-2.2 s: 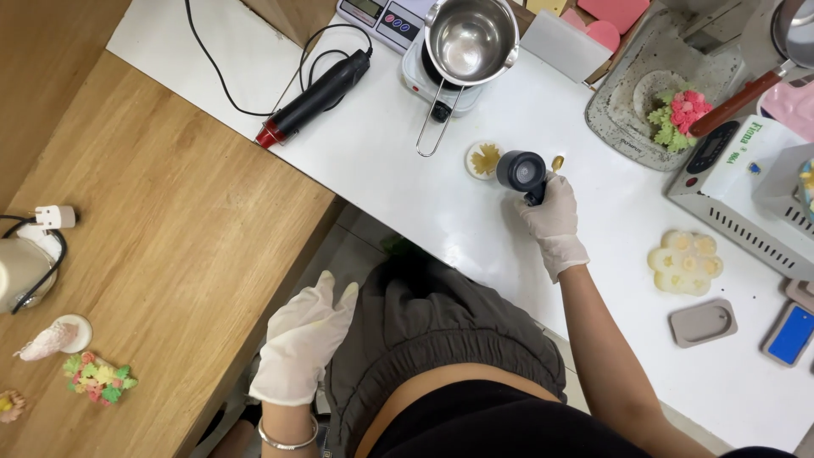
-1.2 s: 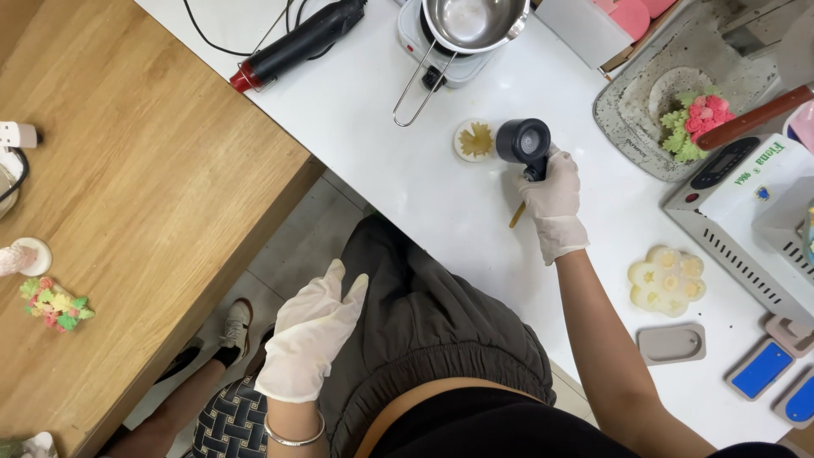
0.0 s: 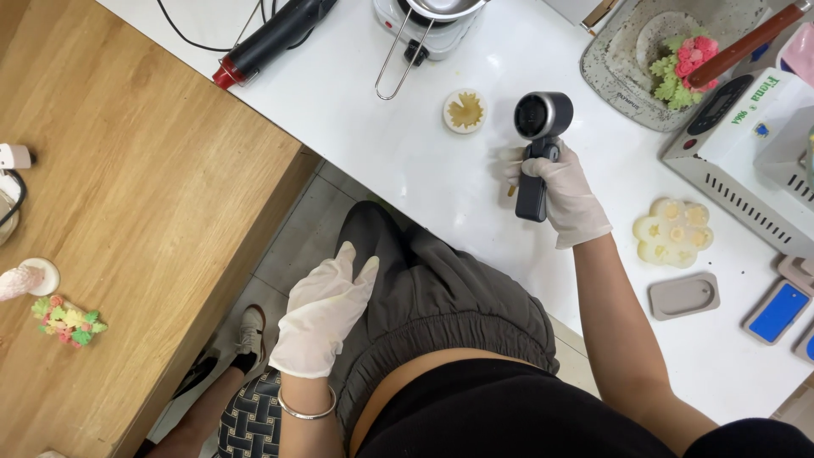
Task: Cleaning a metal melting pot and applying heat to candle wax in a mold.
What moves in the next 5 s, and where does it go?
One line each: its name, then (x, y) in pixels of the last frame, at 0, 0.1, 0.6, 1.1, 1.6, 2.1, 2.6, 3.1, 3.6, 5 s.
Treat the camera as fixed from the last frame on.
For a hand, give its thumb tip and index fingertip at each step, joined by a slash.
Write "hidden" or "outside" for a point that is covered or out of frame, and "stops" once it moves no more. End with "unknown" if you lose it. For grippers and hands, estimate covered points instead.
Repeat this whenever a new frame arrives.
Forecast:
dark handheld mini fan: (541, 127) (539, 121) (519, 100) (513, 106) (506, 116) (516, 105) (514, 94) (499, 102) (499, 102) (506, 136)
translucent white plastic sheet: (572, 8) (572, 8) (572, 8) (572, 8) (572, 8) (572, 8) (572, 8) hidden hidden (524, 2)
left hand: (372, 265)/(343, 246) (372, 265)/(344, 247) (371, 265)/(343, 247) (378, 262)/(349, 244) (415, 235)/(387, 220) (420, 232)/(388, 218) (418, 230)/(388, 221) (415, 233)/(386, 222) (501, 36)/outside (547, 37)/(567, 14)
right hand: (527, 166)/(525, 139) (522, 157)/(529, 135) (515, 140)/(538, 93) (497, 140)/(519, 111) (505, 151)/(518, 117) (510, 146)/(522, 106) (512, 136)/(525, 85) (509, 139)/(516, 90) (508, 140)/(514, 95) (499, 151)/(515, 106)

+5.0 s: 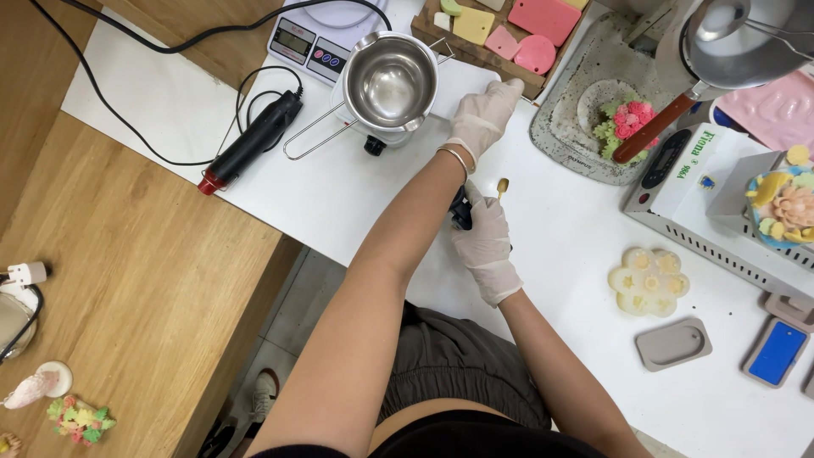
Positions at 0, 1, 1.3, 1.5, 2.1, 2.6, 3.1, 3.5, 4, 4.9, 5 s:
dark handheld mini fan: (462, 209) (454, 195) (453, 181) (448, 175) (430, 162) (419, 168) (422, 179) (444, 186) (450, 192) stops
translucent white plastic sheet: (459, 89) (455, 69) (437, 77) hidden hidden hidden hidden hidden hidden hidden hidden
left hand: (495, 109)/(509, 88) (460, 120)/(462, 110) (483, 126)/(496, 115) (420, 156)/(436, 154) (326, 313)/(322, 317) (329, 286)/(316, 292) (313, 277)/(296, 283) (311, 275)/(295, 277) (302, 271)/(285, 274) (283, 251)/(275, 229) (283, 224)/(266, 180)
right hand: (458, 223)/(466, 181) (458, 223)/(471, 181) (459, 209)/(463, 167) (453, 204)/(452, 166) (439, 199)/(436, 154) (431, 201)/(434, 155) (430, 209)/(439, 165) (434, 220)/(441, 187) (441, 223)/(445, 215) (428, 229)/(444, 212) (428, 230)/(445, 212)

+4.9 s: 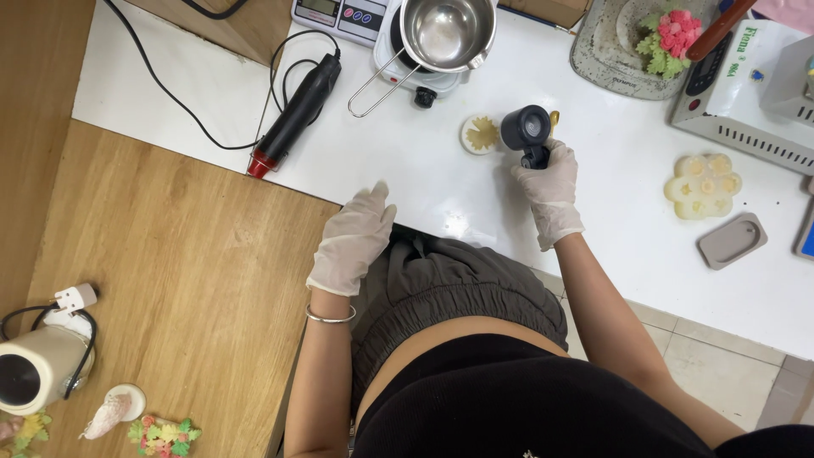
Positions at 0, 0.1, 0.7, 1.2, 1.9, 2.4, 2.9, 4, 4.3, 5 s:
dark handheld mini fan: (527, 131) (529, 130) (523, 133) (511, 123) (508, 125) (510, 122) (508, 115) (498, 115) stops
steel melting pot with wire handle: (448, 28) (448, 28) (428, 12) stops
left hand: (394, 202)/(381, 183) (398, 170)/(381, 124) (397, 73)/(380, 40) (402, 75)/(368, 28) (358, 161)/(341, 136) (340, 157)/(328, 135) (336, 159)/(326, 139) (337, 158)/(330, 140) stops
right hand: (515, 168)/(527, 149) (515, 168)/(528, 149) (512, 170)/(523, 149) (502, 158)/(511, 139) (501, 153)/(509, 133) (504, 151)/(512, 130) (503, 143)/(512, 119) (494, 145)/(501, 118) (497, 143)/(507, 114) (499, 147)/(508, 120)

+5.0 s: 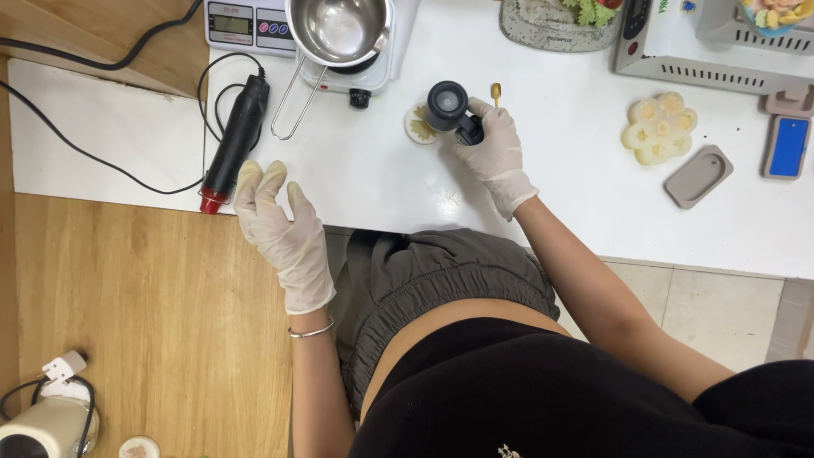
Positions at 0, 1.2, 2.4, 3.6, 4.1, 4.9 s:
dark handheld mini fan: (449, 109) (439, 120) (616, 141) (505, 102) (506, 104) (502, 90)
small gold spoon: (496, 95) (496, 95) (522, 115) (403, 59) (381, 19) (385, 21)
left hand: (293, 187)/(281, 171) (314, 184)/(305, 167) (528, 143)/(518, 143) (409, 69)/(404, 88) (378, 8)/(390, 32) (367, 183)/(356, 184)
right hand: (457, 140)/(461, 111) (450, 153)/(460, 114) (595, 173)/(623, 151) (509, 136)/(519, 103) (505, 141)/(518, 110) (505, 126)/(514, 96)

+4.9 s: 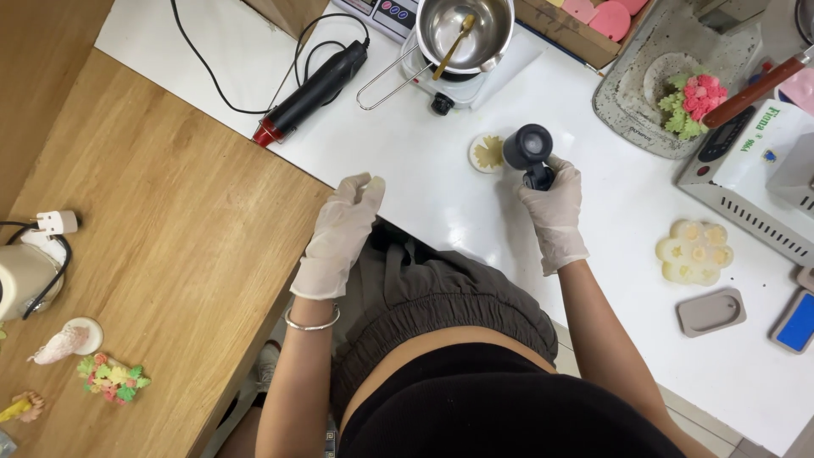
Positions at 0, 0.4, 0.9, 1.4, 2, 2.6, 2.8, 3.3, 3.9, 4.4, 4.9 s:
dark handheld mini fan: (529, 150) (506, 136) (518, 128) (509, 141) (537, 169) (510, 183) (506, 185) (521, 184) (521, 149) (527, 148) (534, 153)
left hand: (380, 180)/(368, 177) (368, 207)/(368, 210) (365, 247)/(368, 223) (354, 237)/(337, 257) (320, 226)/(301, 247) (262, 214)/(248, 234) (257, 211)/(242, 230) (261, 212)/(244, 228) stops
right hand: (520, 182)/(537, 160) (501, 168)/(508, 146) (507, 165)/(520, 139) (503, 177)/(515, 150) (519, 193)/(542, 177) (506, 199)/(502, 191) (500, 203)/(498, 193) (499, 194)/(507, 187) (507, 173)/(529, 155) (512, 169)/(537, 151) (519, 173)/(544, 156)

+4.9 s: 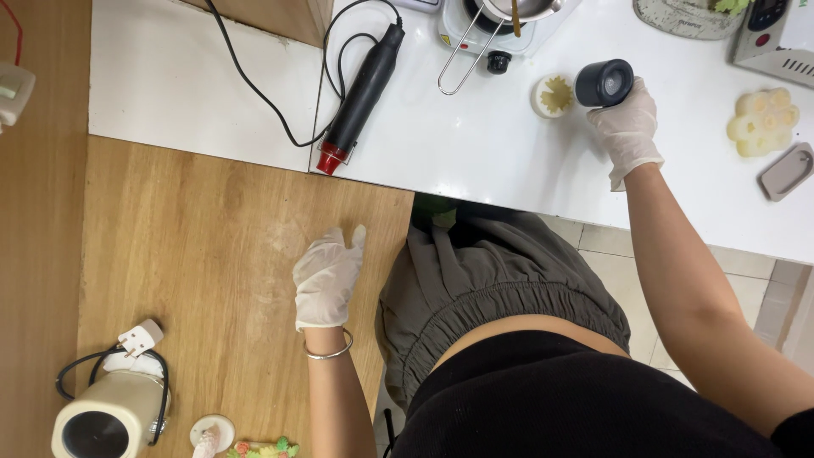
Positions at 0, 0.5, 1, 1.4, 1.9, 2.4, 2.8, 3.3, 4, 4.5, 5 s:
dark handheld mini fan: (604, 84) (584, 85) (593, 79) (584, 95) (581, 95) (555, 120) (526, 138) (498, 155) (499, 139) (495, 148) (493, 151)
small round white mold with wax: (553, 95) (553, 95) (553, 95) (553, 95) (553, 95) (553, 95) (553, 95) (452, 142) (451, 152) (449, 165) (452, 170)
left hand: (359, 231)/(336, 248) (361, 234)/(339, 253) (365, 230)/(343, 246) (370, 226)/(345, 243) (378, 230)/(353, 244) (418, 237)/(390, 242) (455, 220)/(416, 182) (469, 187)/(429, 126) (474, 177)/(424, 128) (458, 198)/(425, 151) (474, 201)/(432, 146)
right hand: (591, 109)/(614, 84) (583, 110)/(600, 83) (592, 112)/(596, 78) (581, 126)/(584, 111) (576, 123)/(578, 118) (554, 143)/(553, 141) (523, 167)/(522, 162) (499, 182)/(493, 175) (489, 165)/(489, 141) (489, 175)/(487, 154) (492, 175)/(486, 155)

